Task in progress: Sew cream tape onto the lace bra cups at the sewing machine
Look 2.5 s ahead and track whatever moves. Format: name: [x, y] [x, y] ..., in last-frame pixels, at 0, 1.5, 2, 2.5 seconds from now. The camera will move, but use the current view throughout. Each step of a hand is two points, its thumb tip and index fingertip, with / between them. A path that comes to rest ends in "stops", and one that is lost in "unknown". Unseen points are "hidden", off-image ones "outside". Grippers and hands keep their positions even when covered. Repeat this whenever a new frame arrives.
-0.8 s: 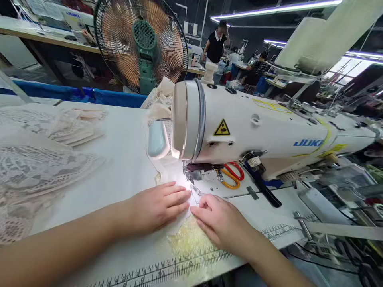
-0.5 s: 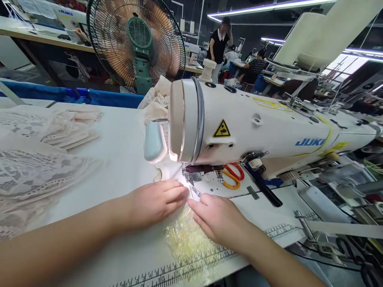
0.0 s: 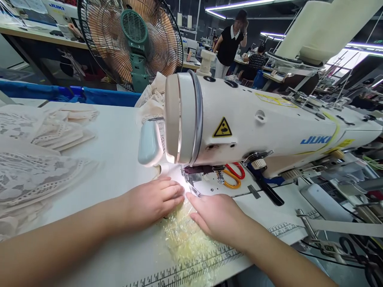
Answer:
cream lace bra piece: [166, 155] [176, 124] [166, 128] [142, 137]
cream lace bra piece: [30, 179] [30, 179] [30, 179] [39, 207]
left hand: [175, 205]/[186, 204] [164, 131]/[156, 129] unknown

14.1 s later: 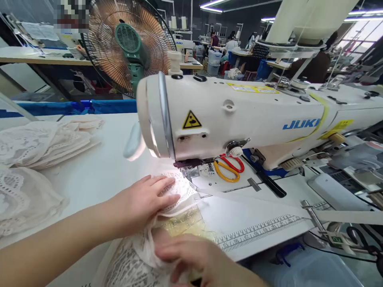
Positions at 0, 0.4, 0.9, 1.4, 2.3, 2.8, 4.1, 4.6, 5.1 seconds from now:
cream lace bra piece: [147, 235] [156, 245] [149, 238] [152, 227] [136, 213] [137, 199] [161, 210] [163, 201] [164, 201]
left hand: [159, 207]/[177, 201] [171, 236]/[182, 227] [175, 207]/[183, 210] [175, 211]/[187, 202] [165, 182]/[178, 183] [165, 169]/[172, 173] [153, 198]/[168, 189] [163, 186]/[170, 185] unknown
right hand: [165, 283]/[156, 258] [200, 205]/[191, 204] [187, 212]/[185, 213] [189, 213]/[183, 207] [189, 212]/[182, 202] [189, 211]/[181, 202] [187, 215]/[180, 205] [188, 203]/[183, 192] [185, 200]/[182, 188]

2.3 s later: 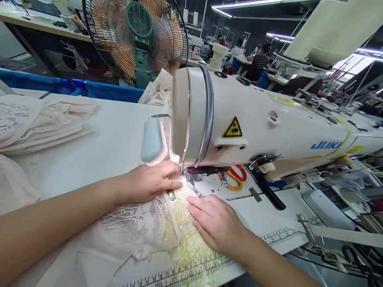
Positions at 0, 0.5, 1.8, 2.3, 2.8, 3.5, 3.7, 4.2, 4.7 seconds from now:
cream lace bra piece: [135, 219] [136, 203] [162, 216] [164, 206] [164, 205] [167, 202] [165, 198] [168, 192] [166, 198]
left hand: [168, 184]/[181, 187] [170, 170]/[176, 175] [154, 202]/[170, 193] [165, 189]/[172, 188] unknown
right hand: [194, 221]/[186, 209] [195, 220]/[185, 210] [191, 224]/[182, 211] [191, 210]/[185, 196] [189, 206]/[185, 192] [207, 227]/[190, 210] [207, 224]/[188, 203] [201, 217]/[185, 191] [204, 217]/[186, 192]

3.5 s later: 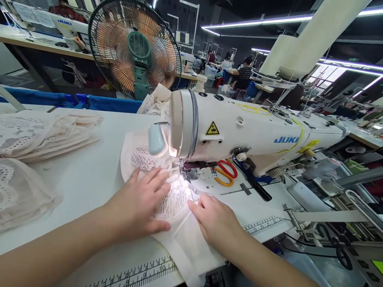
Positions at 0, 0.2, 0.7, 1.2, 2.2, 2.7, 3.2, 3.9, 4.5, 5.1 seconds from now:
cream lace bra piece: [168, 198] [165, 194] [168, 188] [167, 194] [167, 188] [169, 184] [170, 183] [170, 178] [167, 174] [168, 172]
left hand: [166, 214]/[170, 187] [160, 222]/[168, 183] [167, 186]/[166, 179] [176, 175]/[177, 179] [148, 202]/[162, 199] [155, 192]/[171, 190] [148, 186]/[169, 187] [168, 193]/[171, 189] [177, 197]/[175, 182] [180, 195]/[176, 180]
right hand: [204, 217]/[188, 205] [203, 215]/[186, 198] [198, 209]/[183, 188] [200, 209]/[184, 189] [196, 210]/[182, 193] [193, 206]/[182, 190] [189, 202]/[182, 186] [182, 199]/[181, 180] [195, 206]/[188, 203] [196, 204]/[189, 207]

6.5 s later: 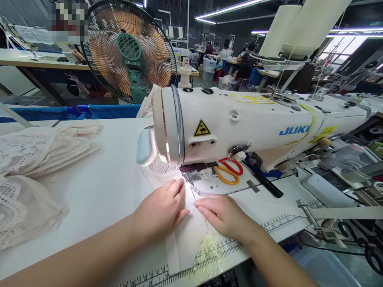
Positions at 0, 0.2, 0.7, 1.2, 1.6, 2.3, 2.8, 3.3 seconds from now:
cream lace bra piece: [169, 174] [168, 172] [164, 168] [163, 157] [164, 148] [150, 141] [156, 138] [157, 134]
left hand: [187, 207]/[185, 188] [186, 215]/[187, 198] [181, 233]/[196, 229] [177, 214]/[188, 215] [174, 196]/[184, 198] [169, 182]/[173, 187] [154, 144]/[151, 153] [159, 150]/[157, 145]
right hand: [201, 207]/[194, 212] [203, 210]/[195, 212] [212, 227]/[204, 230] [202, 213]/[193, 208] [197, 205]/[189, 191] [192, 221]/[186, 200] [197, 214]/[191, 205] [198, 214]/[194, 206]

